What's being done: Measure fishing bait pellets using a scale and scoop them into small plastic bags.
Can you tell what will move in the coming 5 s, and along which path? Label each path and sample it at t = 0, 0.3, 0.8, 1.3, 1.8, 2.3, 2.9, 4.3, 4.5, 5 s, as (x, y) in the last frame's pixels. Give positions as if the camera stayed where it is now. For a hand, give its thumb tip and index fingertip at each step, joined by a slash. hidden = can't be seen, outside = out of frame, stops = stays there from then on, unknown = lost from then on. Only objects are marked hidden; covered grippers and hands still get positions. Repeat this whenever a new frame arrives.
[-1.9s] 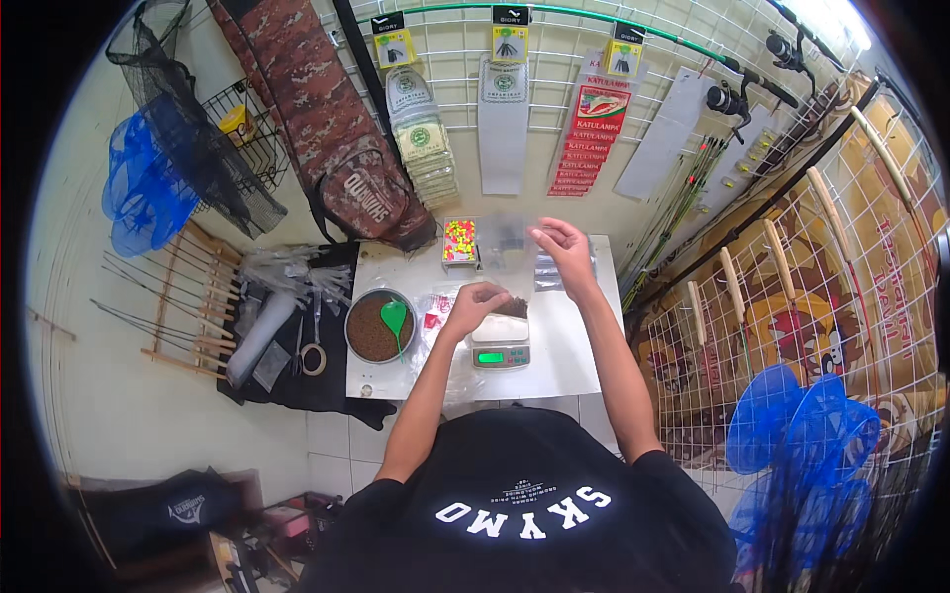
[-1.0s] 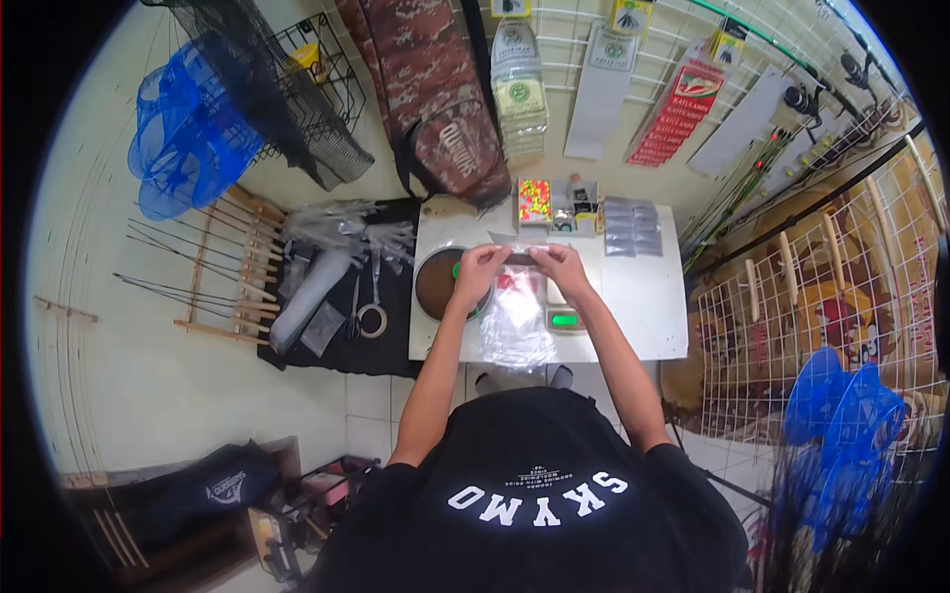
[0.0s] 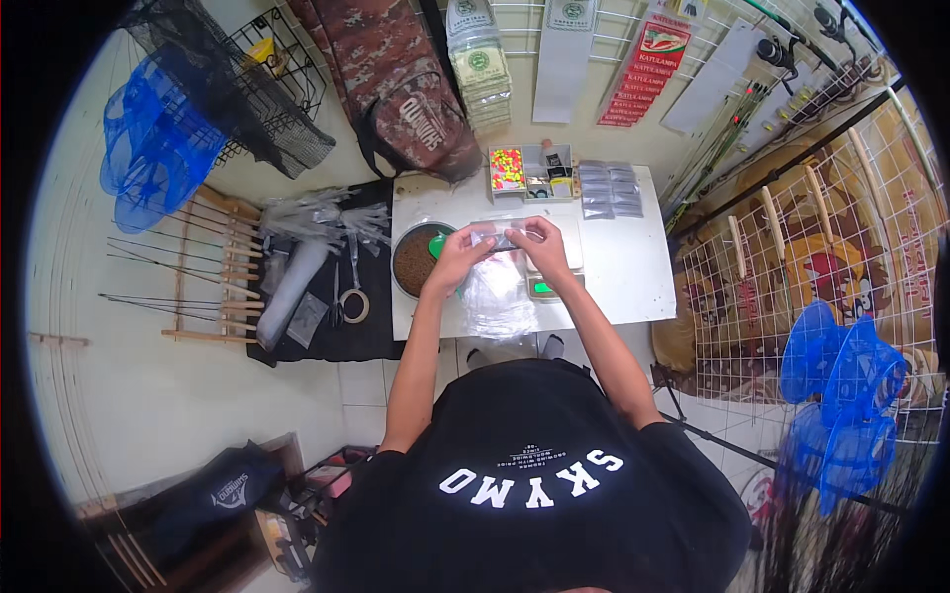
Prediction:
small clear plastic bag of pellets: (496, 237) (510, 244) (521, 248) (518, 243) (512, 233) (508, 238) (514, 244) (563, 227) (570, 228) (571, 234)
left hand: (494, 243)/(496, 232) (506, 251)/(502, 234) (511, 248)/(504, 231) (508, 231)/(502, 225) (503, 226)/(488, 216) (500, 227)/(487, 218) (498, 231)/(508, 239) (563, 234)/(556, 221) (568, 232)/(565, 223) (560, 225)/(561, 219)
right hand: (510, 234)/(517, 231) (523, 246)/(524, 232) (532, 246)/(530, 240) (528, 234)/(526, 237) (519, 223)/(525, 225) (514, 228)/(528, 233) (520, 235)/(530, 232) (573, 229)/(573, 218) (578, 228)/(578, 221) (582, 223)/(589, 227)

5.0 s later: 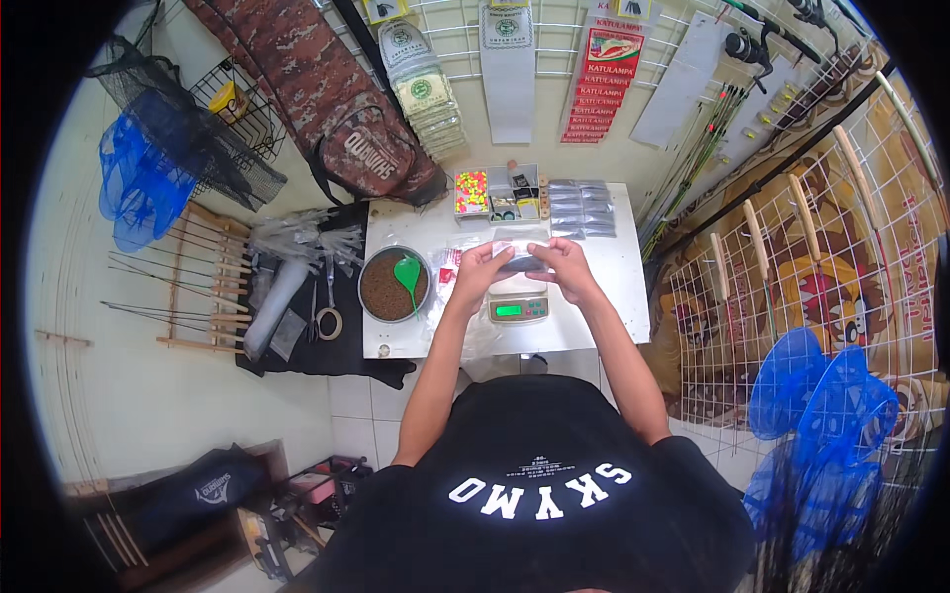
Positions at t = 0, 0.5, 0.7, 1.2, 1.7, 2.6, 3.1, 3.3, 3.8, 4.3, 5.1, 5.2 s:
small clear plastic bag of pellets: (521, 259) (510, 263) (504, 253) (503, 236) (508, 239) (474, 254) (454, 262) (442, 265) (421, 270) (453, 283) (564, 280) (571, 279)
left hand: (510, 251)/(514, 244) (499, 255)/(499, 250) (497, 254)/(487, 235) (500, 248)/(496, 230) (497, 235)/(492, 223) (464, 254)/(461, 236) (438, 264)/(435, 238) (427, 268)/(430, 245) (416, 273)/(424, 254) (427, 267)/(450, 273) (556, 283)/(551, 270) (561, 284)/(554, 271)
right hand: (532, 249)/(540, 253) (520, 255)/(530, 256) (516, 249)/(528, 252) (516, 241)/(526, 233) (525, 231)/(532, 231) (490, 246)/(494, 234) (460, 257)/(468, 241) (449, 262)/(458, 244) (437, 268)/(439, 259) (468, 284)/(466, 277) (577, 280)/(577, 270) (582, 281)/(582, 271)

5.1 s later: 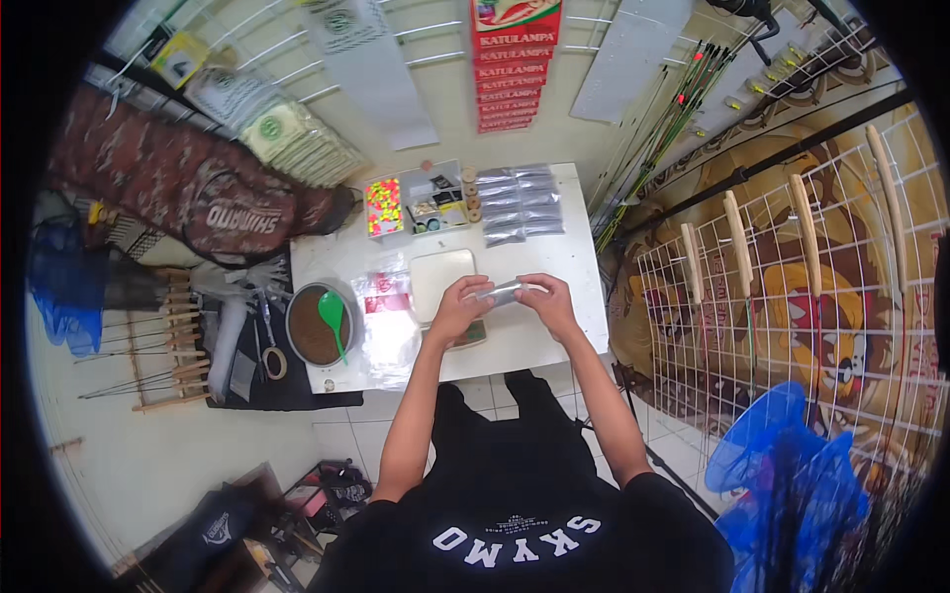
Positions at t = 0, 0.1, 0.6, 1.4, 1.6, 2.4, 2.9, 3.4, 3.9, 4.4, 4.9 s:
small clear plastic bag of pellets: (503, 292) (514, 286) (542, 250) (539, 245) (540, 241) (546, 235) stops
left hand: (492, 300)/(488, 280) (502, 295)/(494, 277) (534, 257)/(517, 249) (527, 251)/(518, 247) (513, 246)/(510, 229) (515, 217)/(505, 195) (496, 233)/(489, 215) (391, 343)/(385, 325) (401, 364)/(393, 344) (381, 326)/(385, 312) (380, 316)/(384, 310)
right hand: (518, 293)/(518, 279) (526, 290)/(527, 276) (554, 255)/(558, 247) (552, 251)/(557, 240) (545, 249)/(550, 231) (532, 219)/(532, 195) (522, 232)/(526, 207) (401, 336)/(388, 309) (408, 334)/(401, 300) (406, 331)/(410, 292) (393, 330)/(383, 297)

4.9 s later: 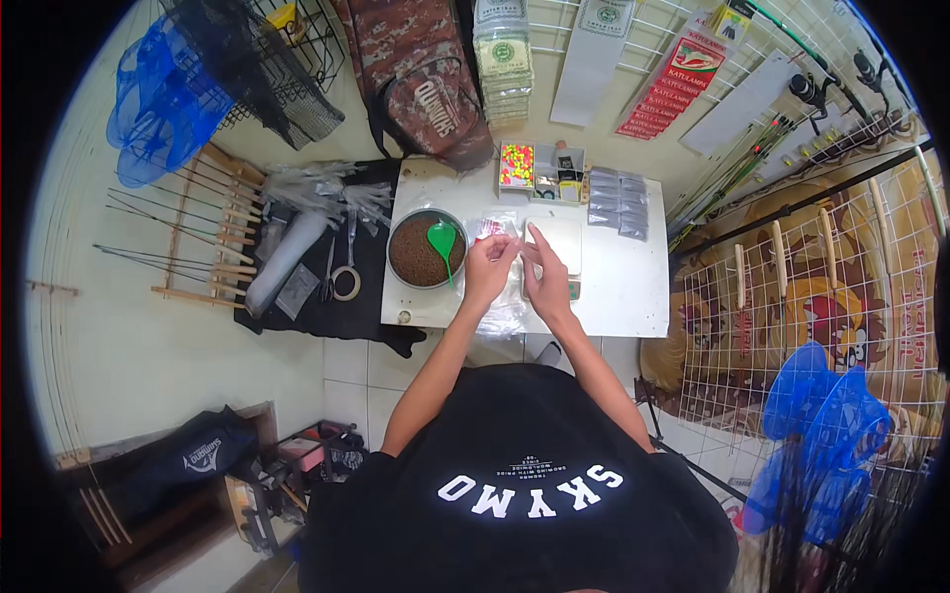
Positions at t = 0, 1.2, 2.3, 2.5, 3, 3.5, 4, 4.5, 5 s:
small clear plastic bag: (514, 262) (470, 270) (431, 238) (395, 247) (350, 289) (354, 282) (353, 282) (352, 271) (364, 257)
green plastic scoop: (442, 239) (442, 239) (442, 239) (442, 239) (442, 239) (442, 239) (442, 239) (449, 235) (452, 262)
left hand: (519, 244)/(518, 242) (467, 260)/(457, 256) (417, 241)/(410, 242) (374, 253)/(368, 253) (342, 294)/(338, 292) (344, 284)/(340, 282) (339, 277)/(337, 279) (338, 265)/(338, 264) (352, 257)/(357, 254)
right hand: (526, 260)/(533, 226) (476, 258)/(479, 242) (447, 233)/(451, 218) (408, 241)/(410, 228) (356, 277)/(356, 264) (370, 270)/(375, 261) (376, 268)/(385, 264) (457, 263)/(464, 254) (475, 266)/(476, 265)

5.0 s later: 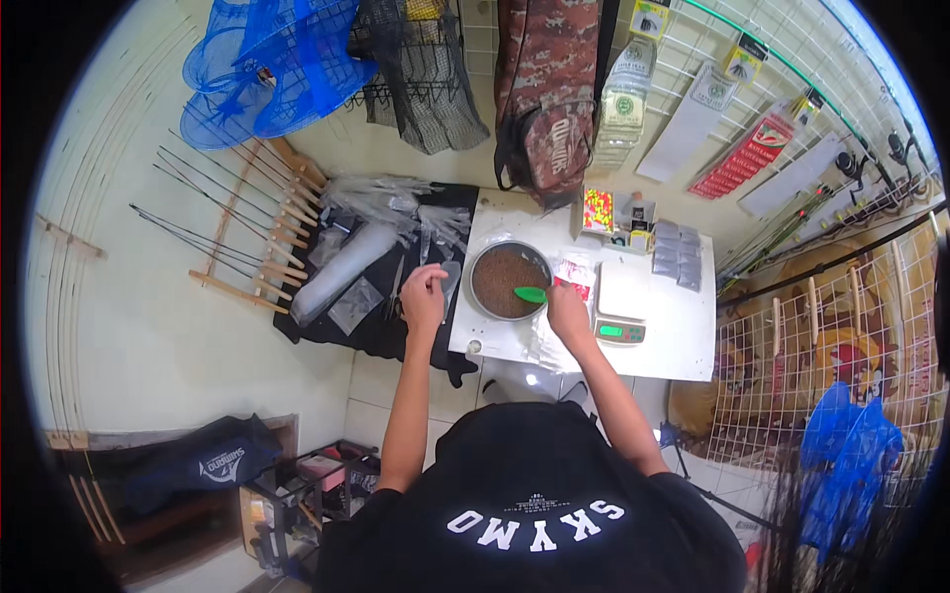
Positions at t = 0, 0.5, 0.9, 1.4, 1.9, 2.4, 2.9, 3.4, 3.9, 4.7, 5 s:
small clear plastic bag: (447, 279) (469, 287) (471, 286) (469, 286) (456, 295) (460, 296) (469, 290) (478, 278) (459, 273) (462, 286) (469, 284)
green plastic scoop: (531, 295) (527, 277) (523, 275) (514, 268) (519, 269) (520, 278) (519, 286) (508, 268) (492, 265) (524, 268) (518, 265)
left hand: (434, 277)/(439, 274) (458, 282)/(462, 277) (462, 286)/(464, 278) (463, 290)/(464, 275) (477, 292)/(477, 276) (492, 292)/(488, 269) (495, 292)/(491, 268) (492, 280)/(484, 256) (465, 281)/(451, 256) (462, 291)/(453, 273) (468, 286)/(461, 269)
right hand: (555, 301)/(555, 300) (544, 291)/(547, 292) (534, 290)/(538, 290) (540, 291)/(542, 290) (548, 293)/(547, 289) (553, 300)/(554, 296) (545, 298)/(546, 295) (523, 290)/(525, 289) (515, 296)/(517, 293) (535, 283)/(543, 281) (532, 284)/(539, 285)

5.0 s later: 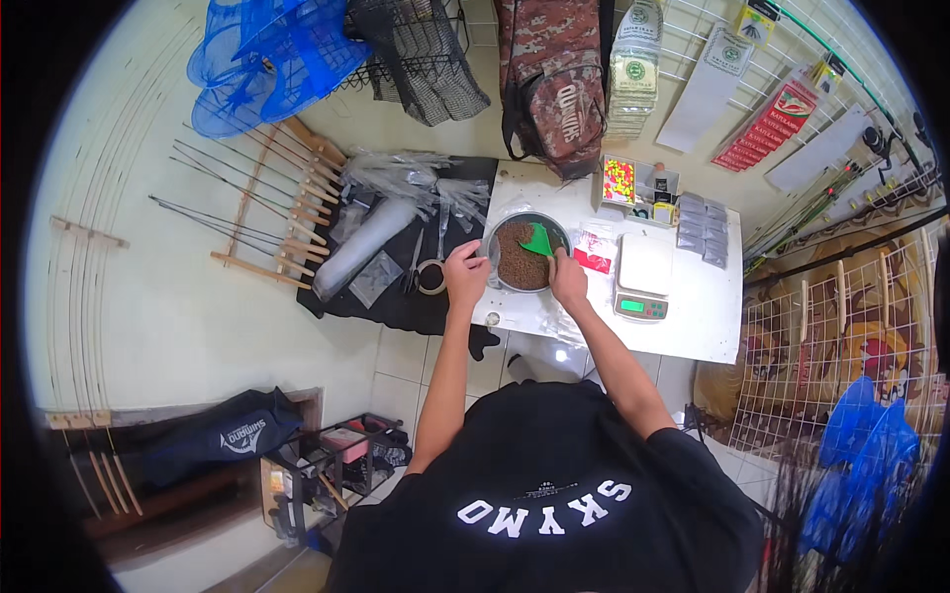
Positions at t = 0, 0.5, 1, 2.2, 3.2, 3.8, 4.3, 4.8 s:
small clear plastic bag: (485, 258) (497, 252) (493, 256) (451, 234) (553, 236) (602, 244) (646, 251) (655, 271)
green plastic scoop: (534, 239) (530, 238) (513, 243) (533, 244) stops
left hand: (484, 261)/(478, 244) (500, 253)/(492, 236) (501, 252)/(492, 235) (462, 232)/(447, 219) (545, 232)/(546, 226) (598, 239)/(600, 225) (644, 250)/(641, 229) (648, 269)/(645, 259)
right hand: (550, 259)/(558, 260) (556, 266)/(563, 271) (539, 272)/(547, 269) (533, 271)/(545, 260) (568, 236)/(563, 235) (623, 238)/(614, 237) (663, 254)/(661, 245) (671, 269)/(664, 262)

